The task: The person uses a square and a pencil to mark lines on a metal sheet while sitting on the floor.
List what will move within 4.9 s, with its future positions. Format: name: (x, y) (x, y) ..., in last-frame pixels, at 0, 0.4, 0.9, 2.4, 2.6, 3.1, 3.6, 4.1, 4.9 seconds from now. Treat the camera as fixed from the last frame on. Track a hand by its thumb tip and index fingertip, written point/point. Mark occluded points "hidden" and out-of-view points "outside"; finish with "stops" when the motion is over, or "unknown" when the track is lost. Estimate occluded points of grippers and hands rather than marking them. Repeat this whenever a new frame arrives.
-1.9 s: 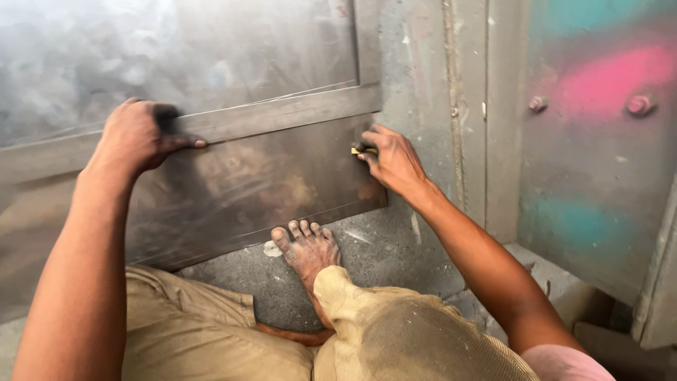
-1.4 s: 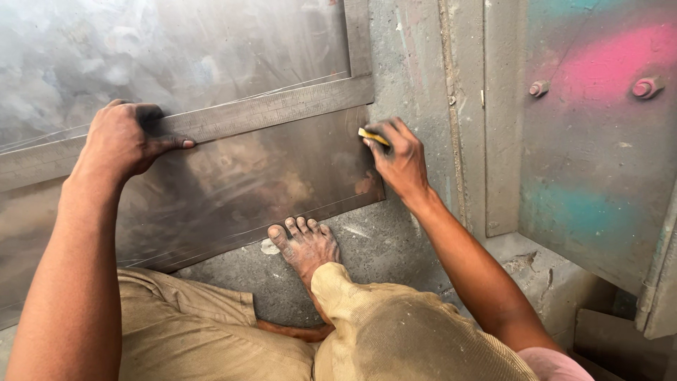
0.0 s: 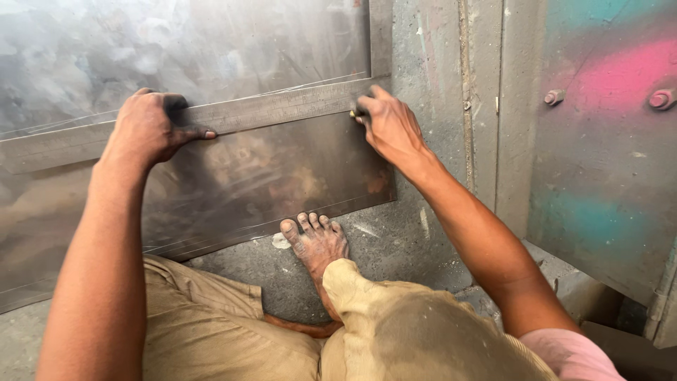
steel L-shaped square ruler: (275, 108) (277, 109) (279, 108) (235, 125) stops
yellow marking pencil: (355, 114) (369, 118) (358, 118) (291, 152) (266, 147) (275, 140) (273, 141) (260, 138) (270, 146)
left hand: (214, 141)/(181, 107) (215, 140)/(186, 110) (219, 140)/(189, 112) (134, 170)/(97, 131) stops
right hand: (367, 122)/(365, 112) (363, 124)/(363, 116) (363, 129)/(366, 118) (294, 158)/(286, 144) (266, 154)/(259, 141) (273, 144)/(268, 134) (271, 146)/(267, 135) (265, 141)/(267, 136) (265, 150)/(262, 140)

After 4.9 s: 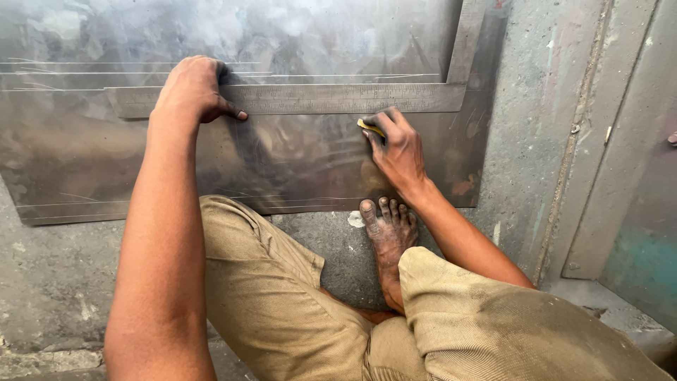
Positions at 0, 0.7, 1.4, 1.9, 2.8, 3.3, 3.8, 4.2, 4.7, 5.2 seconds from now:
steel L-shaped square ruler: (334, 98) (332, 99) (334, 98) (328, 97) (368, 153) stops
yellow marking pencil: (370, 127) (363, 117) (355, 119) (364, 169) (498, 213) (477, 182) (464, 184) (482, 199) (483, 187) (479, 188)
left hand: (243, 120)/(222, 84) (242, 119)/(220, 83) (242, 119)/(221, 83) (236, 116)/(217, 84) (291, 168)/(273, 137) stops
right hand: (364, 130)/(365, 120) (369, 124)/(369, 118) (357, 122)/(360, 117) (368, 173)/(366, 162) (490, 212)/(497, 204) (472, 184)/(477, 175) (481, 192)/(469, 184) (473, 200)/(477, 192) (476, 190)/(482, 180) (471, 190)/(475, 180)

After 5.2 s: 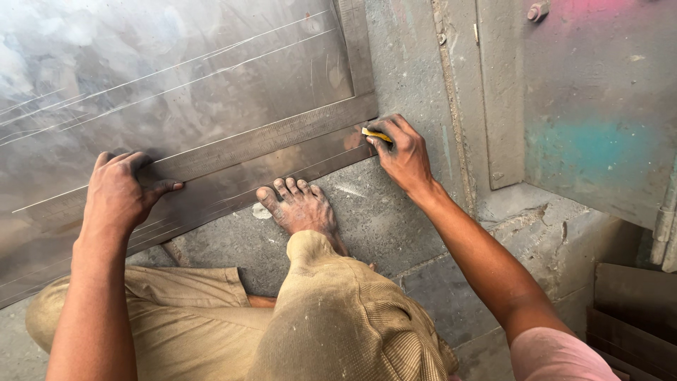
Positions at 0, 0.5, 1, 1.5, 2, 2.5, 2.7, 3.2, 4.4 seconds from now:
yellow marking pencil: (377, 134) (364, 133) (354, 129) (356, 128) (357, 129) (364, 164) (378, 118) (372, 131) (366, 136)
right hand: (370, 139)/(370, 127) (360, 137)/(359, 125) (358, 131)/(362, 131) (363, 136)/(359, 128) (359, 134)/(358, 128) (370, 161)/(364, 156) (369, 120)/(369, 111) (366, 134)/(366, 123) (361, 140)/(361, 131)

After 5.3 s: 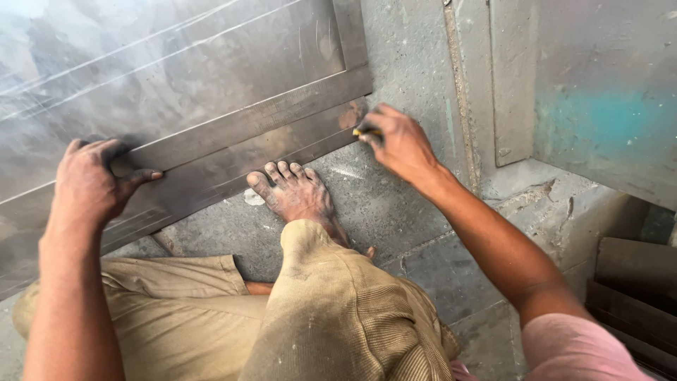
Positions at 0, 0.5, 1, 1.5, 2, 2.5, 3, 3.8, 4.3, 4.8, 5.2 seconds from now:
steel L-shaped square ruler: (248, 122) (248, 123) (247, 124) (246, 122) (248, 162) (263, 159) (267, 166) stops
yellow marking pencil: (363, 132) (379, 118) (344, 112) (337, 117) (349, 152) (388, 77) outside hidden hidden hidden hidden
left hand: (162, 179)/(128, 150) (161, 179)/(127, 156) (161, 179)/(127, 154) (161, 178)/(130, 151) (139, 191)/(118, 200) (170, 191)/(141, 205) (175, 196)/(144, 216) (169, 201)/(139, 220) (173, 201)/(144, 219) (176, 196)/(146, 212) (176, 192)/(144, 207)
right hand: (367, 137)/(364, 129) (371, 124)/(372, 114) (339, 120)/(340, 108) (354, 125)/(346, 112) (349, 157)/(348, 150) (387, 79)/(379, 67) outside (337, 13)/outside unknown

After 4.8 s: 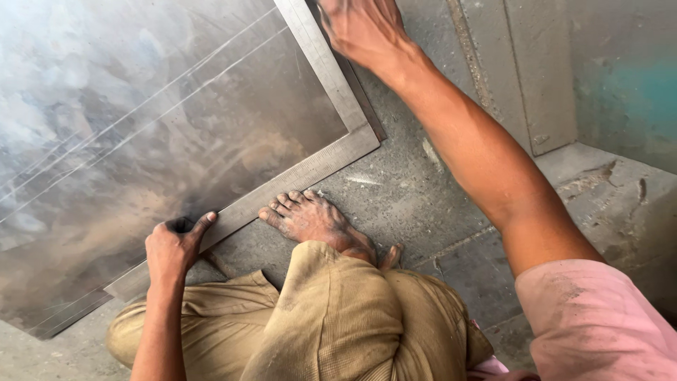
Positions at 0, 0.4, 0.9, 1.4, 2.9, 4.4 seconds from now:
steel L-shaped square ruler: (296, 179) (292, 178) (291, 175) (280, 180) stops
yellow marking pencil: hidden hidden hidden (372, 71) outside hidden
left hand: (215, 215)/(194, 230) (214, 212)/(192, 225) (215, 211)/(194, 225) (201, 218)/(184, 227) (208, 220)/(186, 241) (210, 215)/(186, 229)
right hand: (340, 1)/outside (401, 148)/(379, 125) (340, 32)/(321, 10) (383, 79)/(376, 69) (347, 9)/outside (340, 47)/(315, 16)

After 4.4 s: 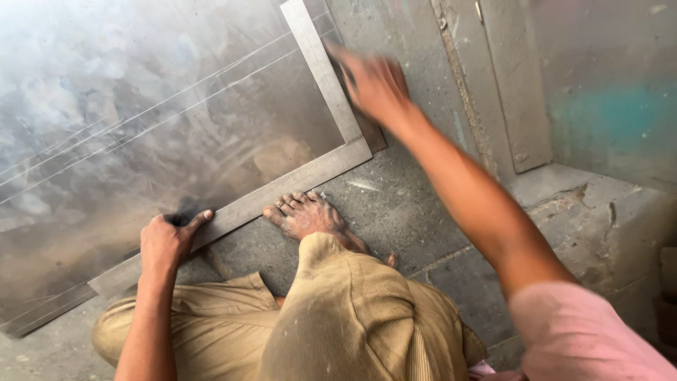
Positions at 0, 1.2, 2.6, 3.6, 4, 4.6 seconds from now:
steel L-shaped square ruler: (286, 187) (273, 192) (272, 195) (255, 185) (238, 166) (244, 160)
yellow marking pencil: hidden (355, 91) hidden (384, 156) (379, 182) (318, 163)
left hand: (212, 215)/(184, 229) (195, 222)/(174, 234) (197, 220)/(177, 231) (182, 216)/(160, 221) (191, 215)/(159, 197) (191, 205)/(158, 182)
right hand: (348, 69)/(330, 40) (365, 95)/(363, 95) (371, 158)/(351, 134) (391, 166)/(385, 151) (385, 181)/(379, 170) (317, 167)/(314, 158)

